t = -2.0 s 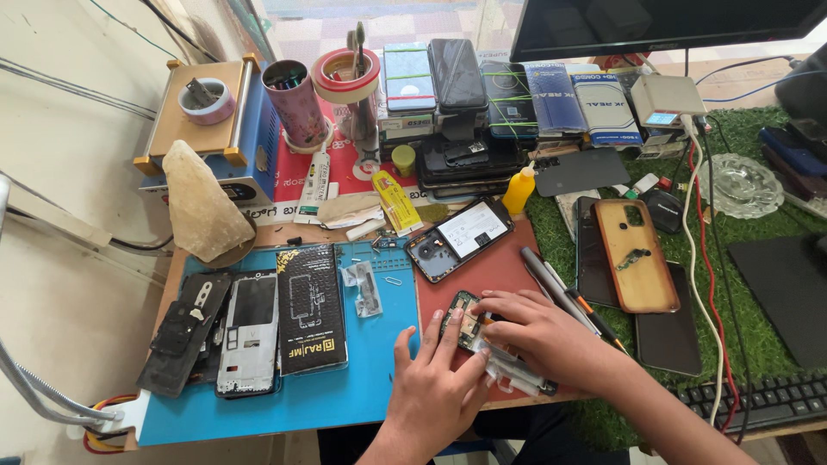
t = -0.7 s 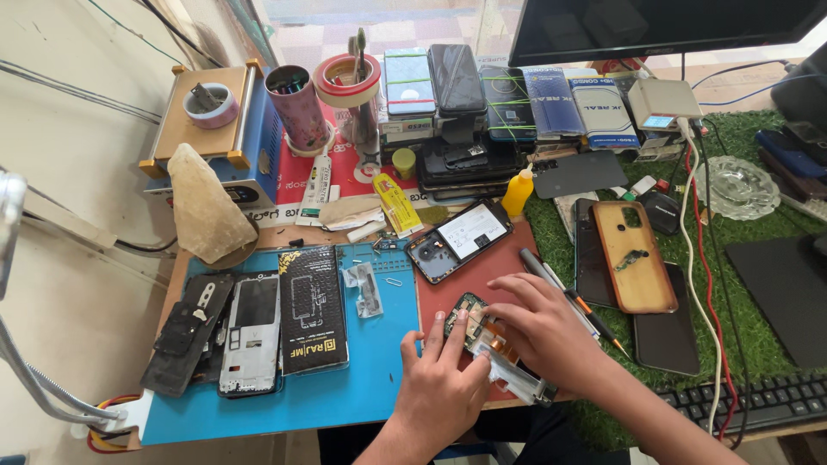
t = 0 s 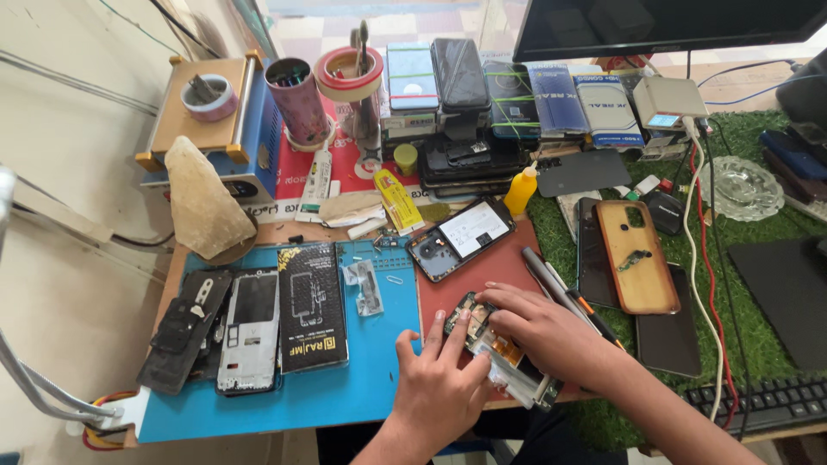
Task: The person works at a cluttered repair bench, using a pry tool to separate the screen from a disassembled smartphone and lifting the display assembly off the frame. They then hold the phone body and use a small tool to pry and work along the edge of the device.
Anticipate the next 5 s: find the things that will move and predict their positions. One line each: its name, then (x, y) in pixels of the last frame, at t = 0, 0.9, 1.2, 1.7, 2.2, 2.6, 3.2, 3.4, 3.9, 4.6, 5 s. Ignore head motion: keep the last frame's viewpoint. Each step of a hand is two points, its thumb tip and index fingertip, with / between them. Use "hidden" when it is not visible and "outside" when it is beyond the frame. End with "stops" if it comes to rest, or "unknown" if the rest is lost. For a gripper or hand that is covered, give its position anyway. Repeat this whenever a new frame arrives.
left hand: (485, 378)/(479, 359) (486, 375)/(482, 357) (483, 372)/(480, 359) (478, 381)/(474, 367) (480, 381)/(475, 366) (477, 379)/(471, 371) (480, 384)/(469, 376) (482, 384)/(470, 374) (484, 390)/(472, 376) (487, 393)/(476, 368) (486, 391)/(477, 367)
right hand: (507, 341)/(497, 323) (543, 359)/(514, 341) (547, 369)/(518, 344) (524, 356)/(507, 336) (511, 357)/(499, 344) (519, 366)/(508, 354) (551, 392)/(538, 374) (546, 390)/(537, 374) (550, 391)/(538, 374) (561, 372)/(556, 350) (561, 404)/(555, 382)

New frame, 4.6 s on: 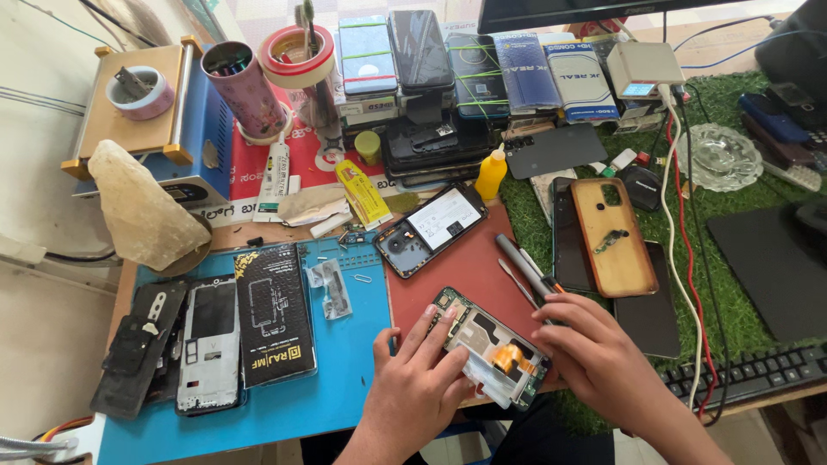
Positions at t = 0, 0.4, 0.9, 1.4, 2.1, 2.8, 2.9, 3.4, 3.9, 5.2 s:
disassembled smartphone with cracked black screen: (487, 347) (486, 344) (489, 344) (487, 344) (487, 342) (488, 341) (488, 341) (491, 342) (482, 339) (460, 341)
left hand: (471, 381)/(459, 358) (470, 379)/(460, 357) (473, 379)/(463, 356) (470, 380)/(462, 357) (471, 376)/(463, 350) (475, 377)/(466, 351) (475, 377)/(466, 351) (465, 368)/(463, 343) (459, 363)/(453, 331) (496, 370)/(492, 304)
right hand: (544, 355)/(539, 334) (546, 387)/(539, 365) (550, 386)/(539, 358) (550, 387)/(537, 354) (549, 383)/(538, 350) (550, 384)/(554, 372) (550, 382)/(557, 372) (553, 369)/(542, 339) (523, 400)/(548, 345) (519, 359)/(524, 319)

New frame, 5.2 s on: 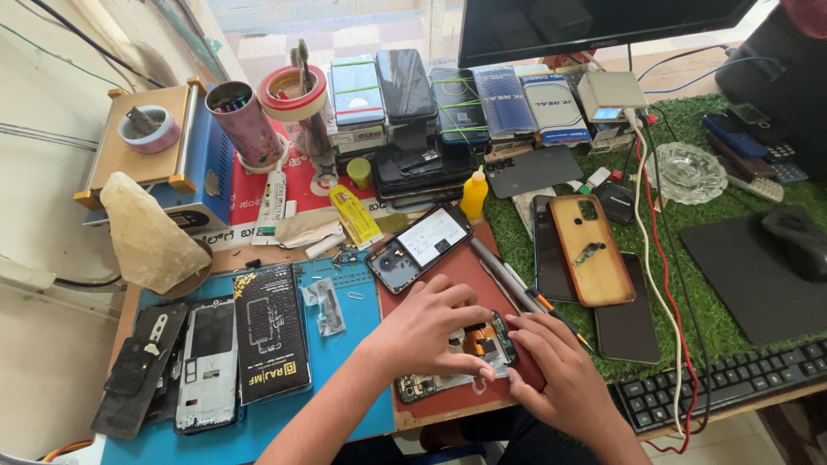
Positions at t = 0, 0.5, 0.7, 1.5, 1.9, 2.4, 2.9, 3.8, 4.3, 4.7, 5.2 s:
left hand: (490, 385)/(484, 321) (482, 389)/(484, 323) (480, 394)/(485, 326) (480, 398)/(485, 327) (479, 398)/(485, 327) (481, 399)/(486, 328) (479, 397)/(483, 324) (449, 427)/(438, 322) (439, 406)/(418, 333) (441, 406)/(418, 333) (442, 403)/(410, 323)

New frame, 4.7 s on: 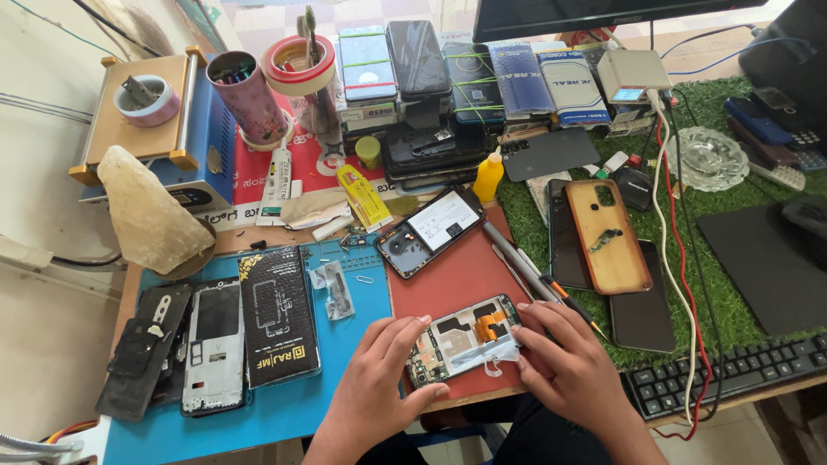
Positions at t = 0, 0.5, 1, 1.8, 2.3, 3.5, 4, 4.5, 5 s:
disassembled smartphone with cracked black screen: (463, 341) (464, 344) (460, 329) (441, 325) (428, 358) (437, 336) (471, 345) (490, 345) (491, 350)
white-handled precision knife: (538, 273) (538, 273) (538, 273) (538, 273) hidden (621, 323) (631, 374) (665, 369) (665, 370)
left hand: (446, 390)/(425, 318) (447, 387)/(417, 308) (447, 355)/(398, 294) (428, 325)/(435, 304) (414, 358)/(436, 325) (479, 370)/(438, 313) (504, 373)/(443, 305) (509, 362)/(457, 305) (510, 363)/(458, 308)
right hand: (523, 359)/(518, 329) (523, 369)/(525, 324) (502, 335)/(509, 314) (531, 314)/(532, 298) (520, 254)/(517, 248) (595, 281)/(594, 250) (573, 354)/(566, 337) (598, 356)/(591, 330) (598, 366)/(600, 338)

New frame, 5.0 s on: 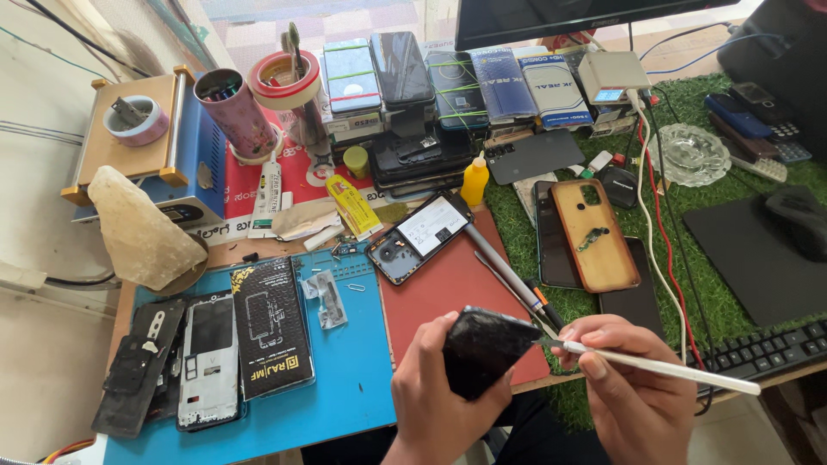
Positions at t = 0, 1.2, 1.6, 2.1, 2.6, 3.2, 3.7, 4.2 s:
disassembled smartphone with cracked black screen: (486, 353) (473, 353) (475, 354) (478, 351) (483, 355) (490, 365) (497, 376) (499, 384)
white-handled precision knife: (655, 366) (621, 349) (630, 364) (600, 364) (676, 386) (662, 387) (643, 405) (640, 420)
left hand: (506, 365)/(451, 312) (485, 360)/(440, 317) (486, 364)/(441, 319) (499, 369)/(445, 314) (507, 389)/(448, 315) (514, 403)/(455, 322) (510, 399)/(460, 328) (509, 400)/(462, 335)
right hand: (592, 364)/(592, 337) (649, 353)/(604, 334) (648, 365)/(617, 352) (619, 363)/(617, 334) (706, 380)/(647, 325) (642, 383)/(594, 354) (586, 378)/(574, 353) (587, 386)/(580, 365)

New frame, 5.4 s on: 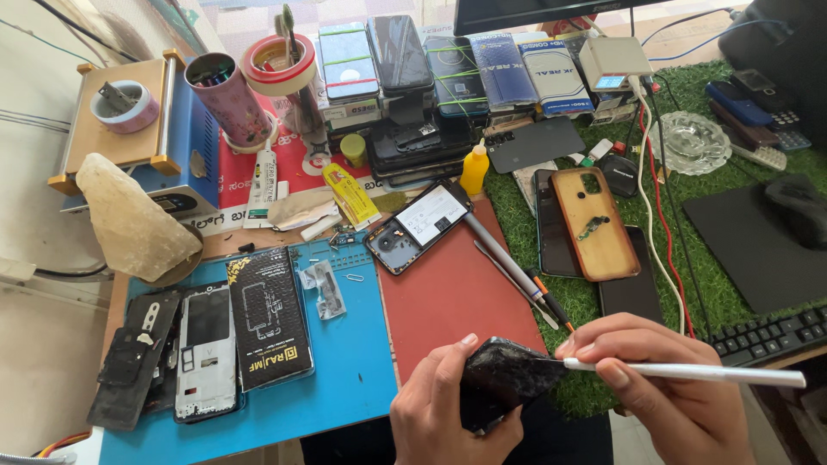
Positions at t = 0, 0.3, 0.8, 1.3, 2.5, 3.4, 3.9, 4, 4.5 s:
white-handled precision knife: (677, 372) (675, 355) (695, 407) (665, 420) (629, 429) (636, 321) (655, 374) (654, 377) (653, 395)
left hand: (512, 401)/(470, 333) (512, 406)/(474, 338) (515, 405)/(467, 334) (513, 401)/(463, 332) (506, 401)/(466, 339) (512, 426)/(472, 333) (500, 423)/(453, 326) stops
right hand: (607, 362)/(583, 357) (614, 355)/(587, 357) (624, 384)/(603, 367) (606, 381)/(591, 366) (568, 388)/(567, 373) (612, 323)/(583, 326) (606, 358)/(580, 350) (601, 360)/(578, 349) (592, 371)/(575, 355)

